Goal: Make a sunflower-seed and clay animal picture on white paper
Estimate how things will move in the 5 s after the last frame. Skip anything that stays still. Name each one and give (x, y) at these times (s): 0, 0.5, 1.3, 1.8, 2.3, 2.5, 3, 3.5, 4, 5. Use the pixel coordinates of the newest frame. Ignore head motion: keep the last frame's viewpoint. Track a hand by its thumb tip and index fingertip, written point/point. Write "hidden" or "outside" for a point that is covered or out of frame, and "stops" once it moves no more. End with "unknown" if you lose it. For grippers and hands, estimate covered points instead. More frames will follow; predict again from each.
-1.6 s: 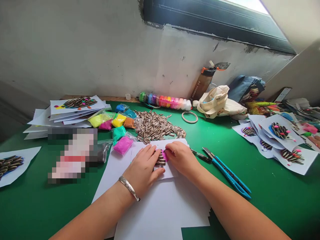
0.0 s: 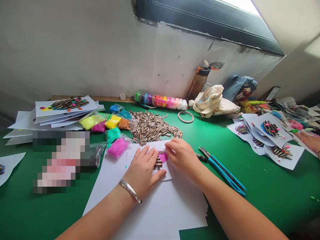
left hand: (162, 169)/(161, 153) (158, 164)/(157, 151) (152, 160)/(157, 151) (158, 166)/(160, 157) stops
right hand: (168, 147)/(165, 151) (169, 135)/(169, 139) (167, 154)/(163, 157) (167, 153)/(163, 158) (164, 154)/(160, 158) (166, 154)/(162, 157) (168, 155)/(169, 162) (169, 152)/(169, 159) (174, 137)/(173, 141) (169, 159)/(164, 161)

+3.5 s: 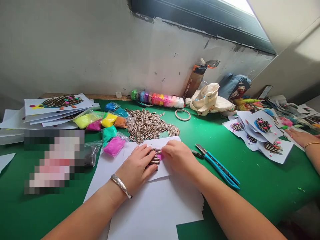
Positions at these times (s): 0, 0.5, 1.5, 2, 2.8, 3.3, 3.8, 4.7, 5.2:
right hand: (166, 150)/(166, 156) (171, 135)/(170, 139) (166, 156)/(161, 158) (167, 155)/(160, 157) (165, 154)/(161, 155) (166, 155)/(166, 162) (165, 155)/(165, 161) (179, 134)/(178, 136) (171, 130)/(168, 129)

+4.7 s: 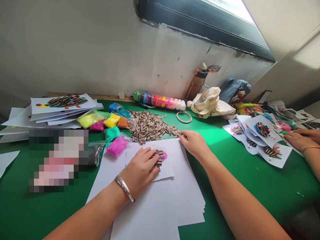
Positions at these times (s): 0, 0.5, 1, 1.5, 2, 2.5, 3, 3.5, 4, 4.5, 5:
striped sunflower seed: hidden (170, 131) (165, 157) (162, 157) (163, 157) (167, 157) (165, 159) (162, 159) (164, 159) (164, 160) hidden
left hand: (157, 166)/(161, 158) (157, 166)/(161, 158) (157, 166)/(162, 158) (157, 166)/(162, 156) (155, 161)/(157, 149) (151, 158)/(156, 151) (157, 167)/(162, 159) stops
right hand: (181, 136)/(180, 138) (173, 132)/(170, 131) (170, 158)/(167, 161) (166, 161)/(161, 163) (170, 159)/(165, 160) (171, 158)/(167, 159) (168, 157)/(168, 162) (166, 159)/(164, 165) (168, 158)/(170, 165) (172, 152)/(168, 154) (169, 135)/(168, 139)

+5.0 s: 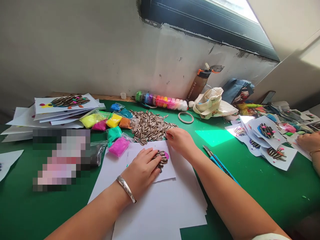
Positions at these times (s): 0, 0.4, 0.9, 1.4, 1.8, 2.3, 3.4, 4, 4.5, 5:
striped sunflower seed: hidden hidden hidden hidden hidden (171, 147) (166, 154) (167, 153) (166, 153) hidden
left hand: (158, 166)/(163, 158) (158, 166)/(162, 159) (158, 167)/(163, 159) (158, 167)/(163, 157) (150, 155)/(155, 148) (141, 145)/(145, 141) (159, 168)/(163, 156) stops
right hand: (171, 135)/(169, 140) (166, 135)/(166, 138) (167, 135)/(164, 137) (168, 133)/(167, 136) (170, 135)/(167, 137) (172, 144)/(171, 146) (169, 151)/(168, 154) (171, 151)/(171, 155) (171, 149)/(169, 152) (164, 138)/(160, 137)

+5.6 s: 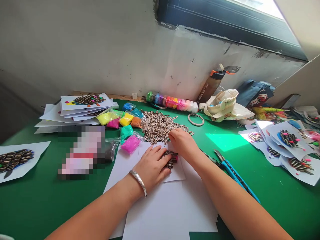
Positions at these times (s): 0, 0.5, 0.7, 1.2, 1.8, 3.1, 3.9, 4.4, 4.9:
striped sunflower seed: (169, 138) (178, 155) (177, 155) (176, 157) (179, 157) (176, 157) hidden hidden hidden
left hand: (169, 168)/(175, 157) (168, 167)/(174, 157) (169, 167)/(173, 156) (169, 167)/(173, 156) (169, 167)/(172, 156) (169, 166)/(173, 157) (169, 166)/(174, 156) (167, 162)/(172, 155) (163, 157)/(169, 149)
right hand: (172, 136)/(171, 141) (182, 155)/(181, 158) (181, 155)/(180, 158) (181, 155)/(181, 158) (183, 156)/(183, 160) (181, 153)/(176, 154) (181, 157)/(173, 157) (178, 160)/(175, 162) (175, 162)/(171, 163)

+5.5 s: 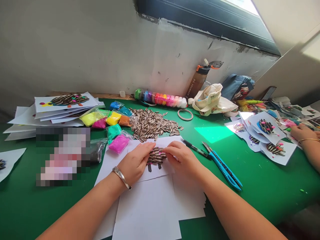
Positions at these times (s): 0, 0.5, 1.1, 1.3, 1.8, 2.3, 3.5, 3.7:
left hand: (149, 153)/(157, 145) (139, 149)/(148, 144) (134, 157)/(146, 155) (134, 157)/(146, 156) (136, 157)/(148, 153) (134, 159)/(148, 152) (126, 164)/(137, 156) (127, 164)/(140, 157)
right hand: (167, 153)/(161, 155) (153, 145)/(151, 148) (153, 146)/(149, 151) (153, 147)/(151, 152) (152, 148)/(150, 154) (162, 144)/(154, 144) (170, 160)/(172, 169) (172, 156)/(172, 164)

